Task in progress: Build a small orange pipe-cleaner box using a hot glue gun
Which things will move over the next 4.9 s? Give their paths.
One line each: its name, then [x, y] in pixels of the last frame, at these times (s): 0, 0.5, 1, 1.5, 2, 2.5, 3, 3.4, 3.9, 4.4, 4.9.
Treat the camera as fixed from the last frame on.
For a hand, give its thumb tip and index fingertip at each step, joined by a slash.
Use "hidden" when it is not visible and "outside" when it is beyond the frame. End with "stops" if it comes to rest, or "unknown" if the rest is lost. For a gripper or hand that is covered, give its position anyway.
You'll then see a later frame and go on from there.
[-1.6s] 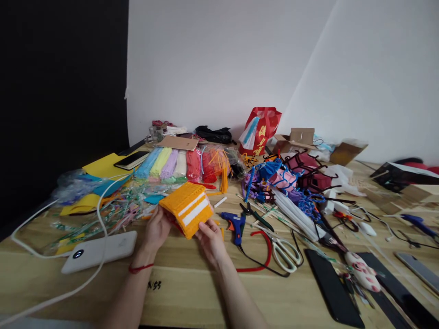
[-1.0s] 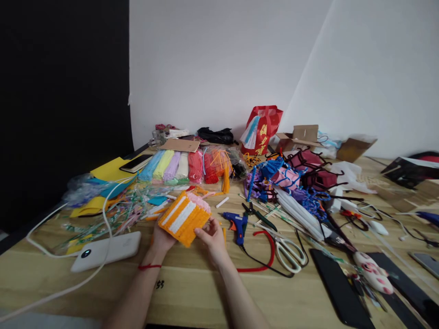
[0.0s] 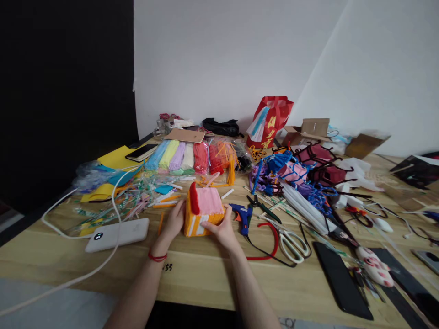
orange pipe-cleaner box with pink and red panels: [204, 209] [198, 208] [198, 207] [198, 207] [198, 207] [197, 207] [197, 207] [198, 206] [198, 207] [198, 205] [181, 213]
short orange pipe-cleaner piece: [161, 222] [165, 219] [191, 246] [205, 235] [197, 222] [197, 218] [199, 217] [199, 217] [199, 216] [200, 216] [179, 230]
left hand: [188, 207]/[189, 201] [165, 224]/[164, 226] [195, 251]/[199, 250] [199, 238]/[201, 230] [192, 227]/[187, 225] [190, 217]/[170, 203] [190, 215]/[184, 199] [188, 216]/[184, 200] [187, 218]/[182, 201] [193, 216]/[182, 201] [166, 226]/[162, 212]
right hand: [203, 225]/[220, 208] [195, 225]/[216, 205] [197, 247]/[199, 239] [206, 234]/[206, 234] [206, 222]/[208, 224] [208, 220]/[207, 221] [210, 218]/[215, 218] [210, 216]/[214, 209] [210, 217]/[213, 209] unknown

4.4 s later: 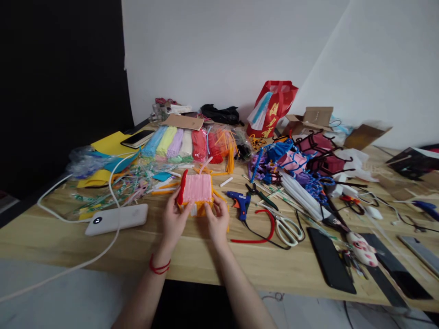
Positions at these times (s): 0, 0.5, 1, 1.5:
orange pipe-cleaner box with pink and red panels: [196, 192] [180, 199] [208, 203] [203, 183]
short orange pipe-cleaner piece: [198, 202] [177, 216] [207, 217] [203, 189]
left hand: [192, 202]/[180, 188] [165, 211]/[161, 198] [195, 212]/[193, 197] [193, 187]/[190, 176]

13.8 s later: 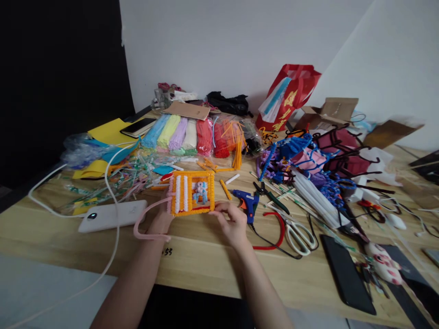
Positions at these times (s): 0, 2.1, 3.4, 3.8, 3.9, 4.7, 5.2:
orange pipe-cleaner box with pink and red panels: [192, 193] [195, 187] [195, 187] [197, 185] [198, 185] [193, 184] [192, 183]
left hand: [174, 204]/[185, 189] [175, 184]/[179, 177] [171, 180]/[177, 174] [174, 180]/[180, 174] [174, 180]/[179, 174] [167, 180]/[175, 174] [169, 179]/[175, 173]
right hand: [212, 212]/[214, 212] [192, 218]/[200, 201] [199, 212]/[194, 212] [202, 208]/[199, 207] [203, 207]/[200, 205] [201, 208]/[194, 210] [204, 208]/[196, 211]

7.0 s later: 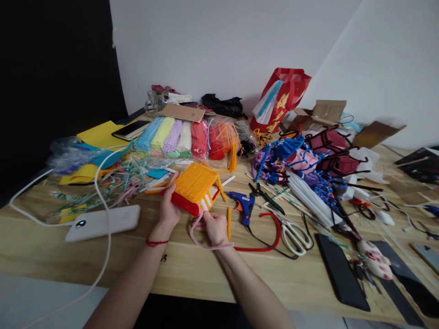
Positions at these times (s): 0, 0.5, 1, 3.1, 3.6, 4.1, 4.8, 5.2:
orange pipe-cleaner box with pink and red panels: [195, 188] [187, 185] [191, 186] [190, 185] [193, 186] [190, 185] stops
left hand: [175, 184]/[178, 175] [161, 184]/[167, 179] [165, 184]/[174, 179] [168, 186]/[175, 182] [168, 186]/[175, 183] unknown
right hand: [200, 209]/[196, 218] [197, 214]/[196, 211] [204, 212]/[200, 212] [203, 213]/[202, 212] [208, 214]/[202, 213] [199, 214]/[201, 215] [202, 208]/[199, 211] [202, 209]/[197, 214]

